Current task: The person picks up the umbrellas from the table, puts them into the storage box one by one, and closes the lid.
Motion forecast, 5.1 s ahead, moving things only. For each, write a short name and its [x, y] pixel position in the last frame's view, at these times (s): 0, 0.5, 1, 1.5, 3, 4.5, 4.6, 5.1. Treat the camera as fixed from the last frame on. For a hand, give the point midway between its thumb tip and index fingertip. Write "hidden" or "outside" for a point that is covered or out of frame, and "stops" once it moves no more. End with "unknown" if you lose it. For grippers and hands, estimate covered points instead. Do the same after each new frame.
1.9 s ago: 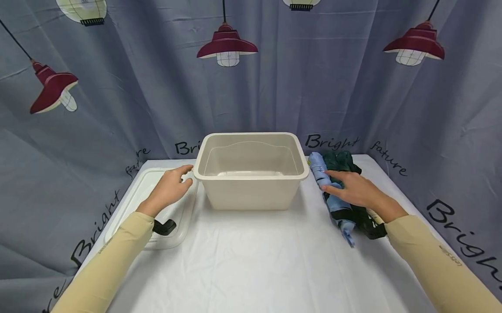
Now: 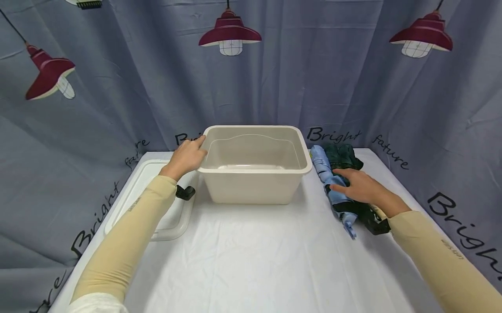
light blue folded umbrella with black trim: [340, 198] [340, 198] [340, 198] [334, 196] [331, 188] [298, 139] [293, 138] [271, 141]
right hand: [337, 178] [335, 182] [335, 182] [334, 183] [333, 175] [295, 122] [290, 122] [267, 126]

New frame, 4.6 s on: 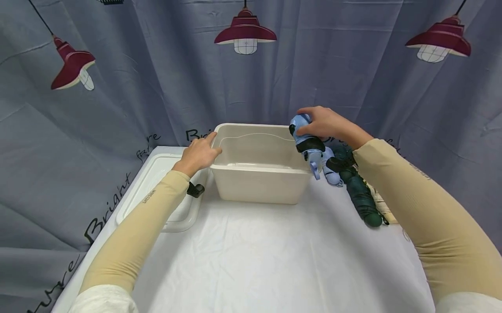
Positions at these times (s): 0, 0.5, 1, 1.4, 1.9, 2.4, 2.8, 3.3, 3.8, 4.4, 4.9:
light blue folded umbrella with black trim: [306, 138] [283, 141] [264, 145] [249, 150] [243, 155] [233, 159] [229, 162] [236, 165] stops
right hand: [302, 122] [279, 125] [262, 132] [248, 138] [242, 144] [235, 155] [235, 159] [233, 147] [243, 147] [257, 148] [276, 148]

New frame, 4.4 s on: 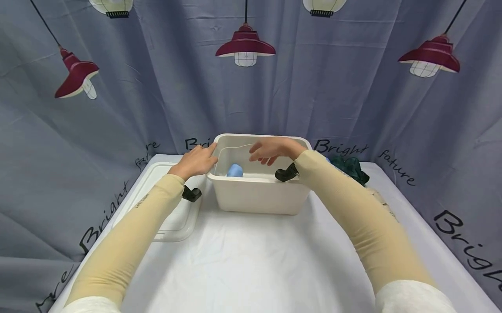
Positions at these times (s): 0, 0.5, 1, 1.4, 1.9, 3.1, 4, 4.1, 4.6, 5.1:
right hand: [256, 156] [275, 156] [296, 153] [311, 155] [331, 159] [353, 173] [361, 184] [361, 185] [359, 189] [361, 193]

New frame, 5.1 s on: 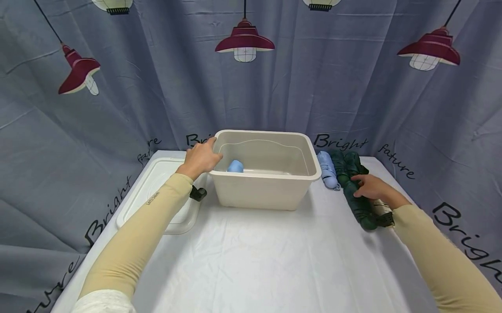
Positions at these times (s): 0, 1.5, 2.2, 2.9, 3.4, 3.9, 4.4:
dark green folded umbrella: [359, 204] [357, 203] [353, 192] [345, 174] [336, 163] [323, 150] [304, 143]
right hand: [360, 187] [355, 189] [353, 178] [344, 157] [334, 146] [321, 132] [302, 126]

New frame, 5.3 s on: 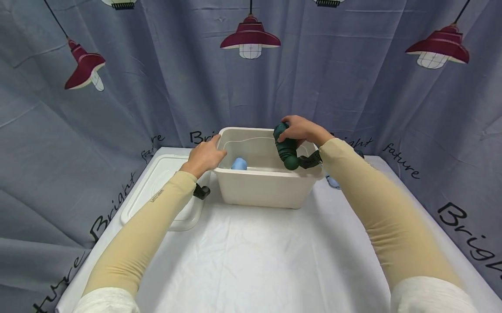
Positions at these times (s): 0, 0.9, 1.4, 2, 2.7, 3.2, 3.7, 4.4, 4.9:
dark green folded umbrella: [286, 146] [266, 159] [260, 164] [256, 166] [251, 166] stops
right hand: [286, 131] [266, 157] [261, 165] [255, 168] [250, 163] [253, 166] [254, 164] [257, 157] [263, 155]

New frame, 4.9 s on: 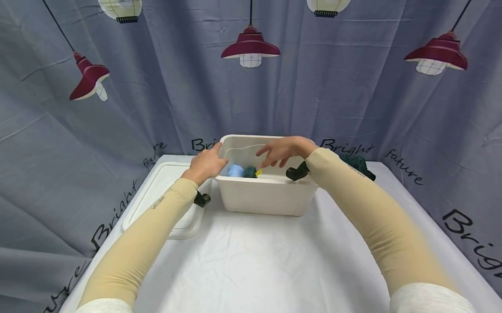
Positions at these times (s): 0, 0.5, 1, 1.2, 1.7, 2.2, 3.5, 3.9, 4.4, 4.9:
right hand: [264, 161] [273, 162] [289, 157] [298, 156] [317, 157] [338, 159] [376, 176] [382, 183] [387, 191] [385, 197]

